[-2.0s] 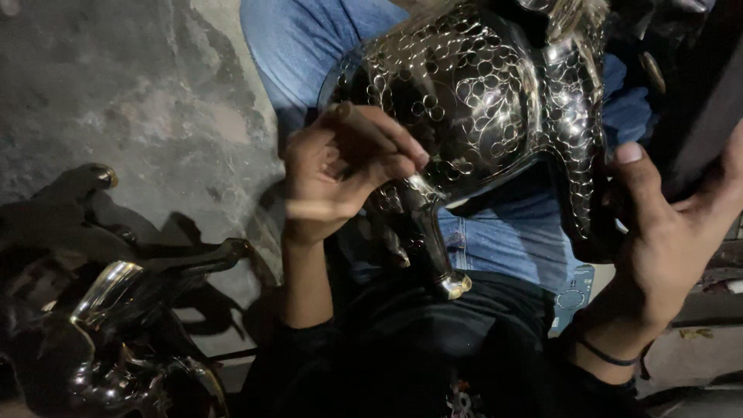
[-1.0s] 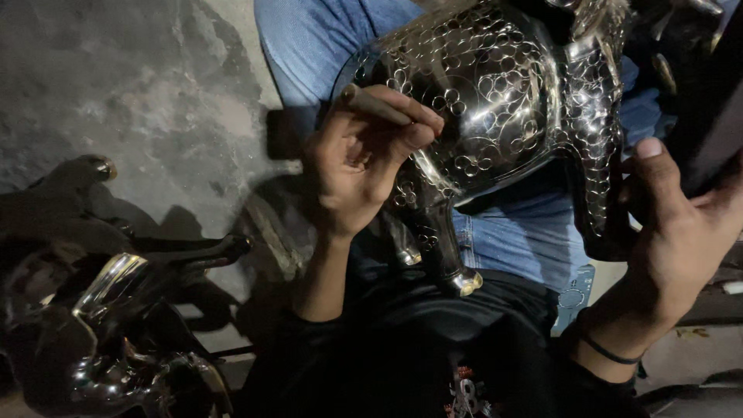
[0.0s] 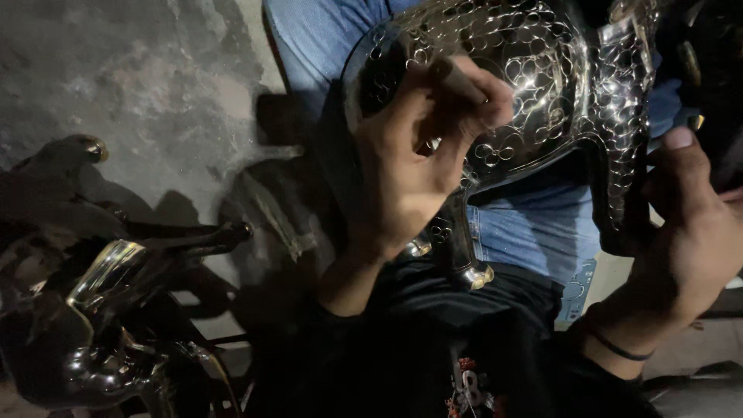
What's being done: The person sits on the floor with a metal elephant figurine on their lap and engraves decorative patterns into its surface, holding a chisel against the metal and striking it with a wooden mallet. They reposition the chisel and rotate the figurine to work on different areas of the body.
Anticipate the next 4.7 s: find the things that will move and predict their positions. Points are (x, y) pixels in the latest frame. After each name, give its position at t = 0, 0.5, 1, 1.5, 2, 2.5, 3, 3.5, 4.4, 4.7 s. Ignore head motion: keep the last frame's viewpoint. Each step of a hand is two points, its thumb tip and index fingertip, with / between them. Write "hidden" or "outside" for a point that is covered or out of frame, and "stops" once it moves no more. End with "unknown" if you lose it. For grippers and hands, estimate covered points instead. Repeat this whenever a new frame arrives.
metal chisel: (464, 87) (436, 112) (432, 106) hidden hidden hidden (529, 61) (553, 71) (575, 100) (608, 70)
flat wooden mallet: (726, 134) (556, 76) (410, 26) (400, 56) (507, 45) (523, 32) outside outside (643, 63) outside
left hand: (496, 107)/(492, 96) (474, 118)/(460, 113) (470, 110)/(459, 109) (481, 105)/(456, 110) (484, 104)/(480, 91) (498, 82)/(507, 80) (526, 82)/(527, 93) (521, 96)/(526, 108) (534, 103)/(572, 89) (561, 84)/(621, 47)
right hand: (678, 152)/(662, 159) (683, 146)/(669, 144) (588, 51)/(582, 26) (524, 2)/outside (621, 1)/outside (666, 4)/outside (699, 6)/outside (737, 23)/outside (710, 158)/outside (722, 146)/outside

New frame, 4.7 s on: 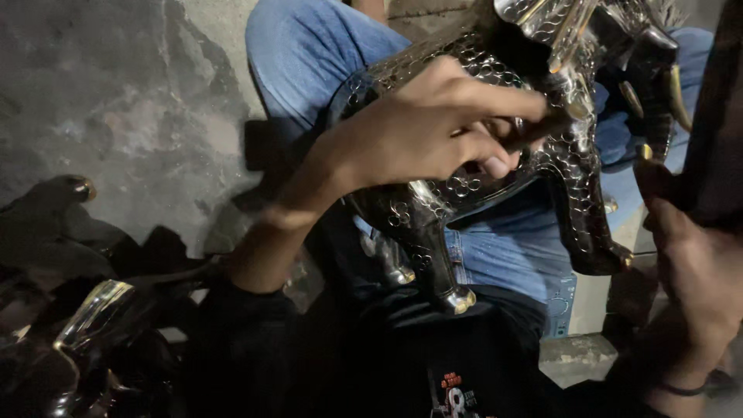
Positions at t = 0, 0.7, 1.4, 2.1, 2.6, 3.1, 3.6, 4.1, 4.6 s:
metal chisel: (542, 129) (546, 171) (559, 77) (592, 153) (590, 155) (568, 130) (546, 113) (524, 101) (580, 126)
flat wooden mallet: (714, 122) (677, 217) (711, 240) (696, 138) (710, 131) outside outside outside (735, 162)
left hand: (506, 139)/(550, 111) (506, 151)/(556, 154) (545, 126)/(563, 94) (551, 150)/(621, 125) (549, 165)/(610, 120) (546, 157)/(581, 114) (520, 122)/(534, 115) (540, 149)/(542, 108) (541, 138)/(584, 109)
right hand: (651, 182)/(670, 136) (647, 221)/(665, 181) (654, 228)/(672, 210) (684, 220)/(725, 185) (696, 218)/outside (721, 161)/(733, 143) (724, 145)/(705, 156) (686, 191)/(684, 180) (682, 185)/(676, 190)

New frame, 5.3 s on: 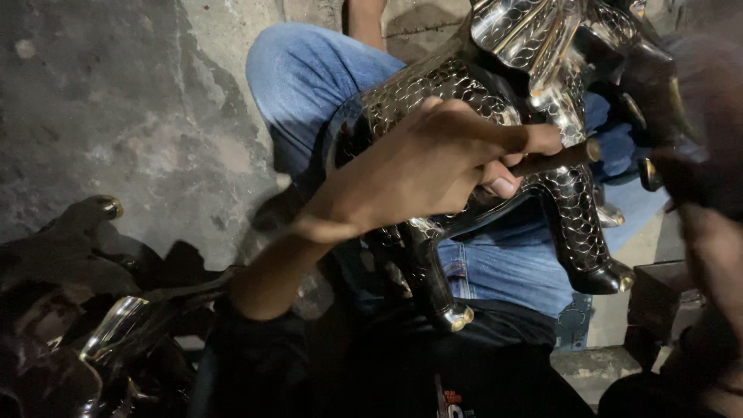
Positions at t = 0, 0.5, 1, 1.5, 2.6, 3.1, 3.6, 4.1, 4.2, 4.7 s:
metal chisel: (553, 160) (525, 151) (480, 154) hidden (522, 160) (534, 158) (554, 185) (571, 215) (570, 227) (577, 201)
flat wooden mallet: (708, 139) outside (574, 91) (491, 137) outside (731, 194) (633, 158) (719, 310) outside outside
left hand: (513, 166)/(557, 145) (480, 168)/(519, 134) (464, 173)/(480, 140) (452, 191)/(463, 180) (495, 162)/(527, 141) (503, 162)/(524, 153) (516, 198)/(553, 166) (531, 203)/(587, 188) (528, 215)/(584, 200) (552, 223)/(612, 198)
right hand: (671, 174)/(663, 151) (687, 146)/(663, 91) (664, 142)/(614, 87) (613, 146)/(565, 92) (688, 180)/(681, 131) (685, 217)/(681, 183) (663, 253)/(682, 204) (632, 296)/outside (595, 298)/(740, 256) (630, 309)/outside

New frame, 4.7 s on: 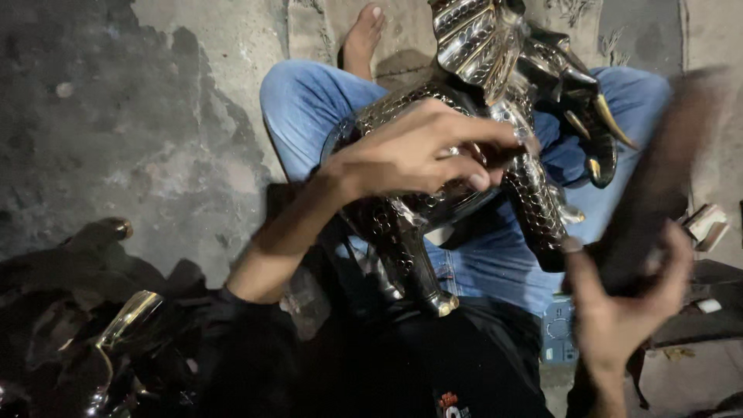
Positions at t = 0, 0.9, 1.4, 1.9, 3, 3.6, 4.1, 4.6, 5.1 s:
metal chisel: (506, 151) (502, 149) (474, 153) hidden (417, 147) (419, 163) (422, 157) (425, 152) (429, 146)
flat wooden mallet: (659, 180) (590, 135) (547, 125) (501, 135) (613, 64) (438, 129) (411, 127) (453, 132) (626, 141)
left hand: (491, 168)/(530, 147) (483, 169)/(497, 142) (460, 159)/(475, 139) (433, 172)/(446, 168) (417, 157)/(423, 154) (419, 167)/(421, 155) (423, 167)/(423, 164) (424, 178)/(416, 171) (445, 165)/(445, 142)
right hand: (566, 246)/(654, 202) (601, 175)/(620, 117) (613, 171)/(647, 100) (592, 147)/(575, 63) (577, 138)/(554, 58) (538, 108)/(479, 59) (543, 106)/(459, 58) (567, 130)/(506, 79) (583, 204)/(591, 200)

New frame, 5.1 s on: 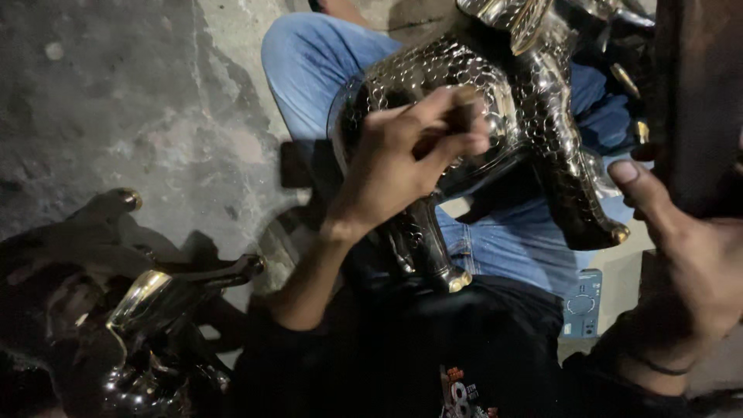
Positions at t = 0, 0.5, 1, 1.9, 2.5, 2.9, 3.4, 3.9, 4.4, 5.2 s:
metal chisel: (461, 117) (498, 103) (510, 114) (549, 165) (526, 124) (543, 153) (545, 157) (522, 153) (489, 146) hidden
flat wooden mallet: (700, 104) (700, 116) (700, 129) (621, 161) (622, 152) (622, 146) (658, 163) (619, 130) (558, 117) (495, 136)
left hand: (480, 141)/(481, 111) (484, 123)/(495, 103) (490, 139)/(508, 115) (507, 150)/(550, 135) (500, 135)/(525, 116) (506, 151)/(549, 131) (512, 156)/(554, 138) (483, 149)/(523, 137) (463, 150)/(490, 136) (445, 175)/(456, 167)
right hand: (635, 182)/(643, 176) (653, 192)/(678, 171) (639, 183)/(681, 148) (602, 236)/(721, 207) (649, 237)/(700, 211) (621, 218)/(699, 173) (633, 228)/(693, 208) (636, 214)/(667, 170) (637, 192)/(631, 100) (589, 186)/(612, 99)

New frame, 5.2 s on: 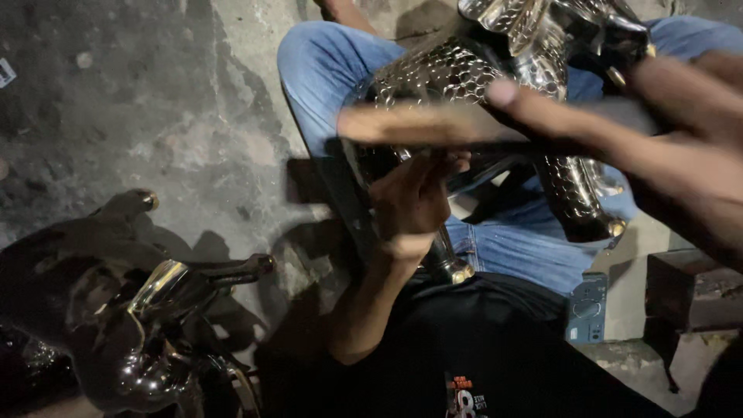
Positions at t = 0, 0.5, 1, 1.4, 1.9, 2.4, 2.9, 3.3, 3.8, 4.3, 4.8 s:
metal chisel: hidden hidden hidden hidden hidden (433, 125) (520, 162) (522, 175) (523, 161) (499, 150) (463, 146)
flat wooden mallet: (493, 125) (441, 168) (460, 136) (406, 171) (462, 143) (631, 126) (680, 214) (663, 180) (659, 231) (679, 214) (542, 124)
left hand: (447, 162)/(457, 154) (434, 192)/(428, 184) (429, 172)/(412, 170) (429, 179)/(411, 177) (436, 172)/(433, 165) (452, 145)/(450, 126) (486, 158)/(527, 142) (489, 157)/(540, 148) (488, 159)/(531, 142) (468, 153)/(489, 144) (460, 162)/(463, 158)
right hand: (580, 168)/(599, 89) (554, 178)/(565, 109) (545, 107)/(533, 131) (534, 164)/(466, 144) (568, 151)/(481, 163) (625, 217)/(689, 137) (625, 222)/(648, 213) (607, 225)/(654, 200) (582, 220)/(654, 164) (628, 216)/(653, 174) (620, 192)/(609, 131)

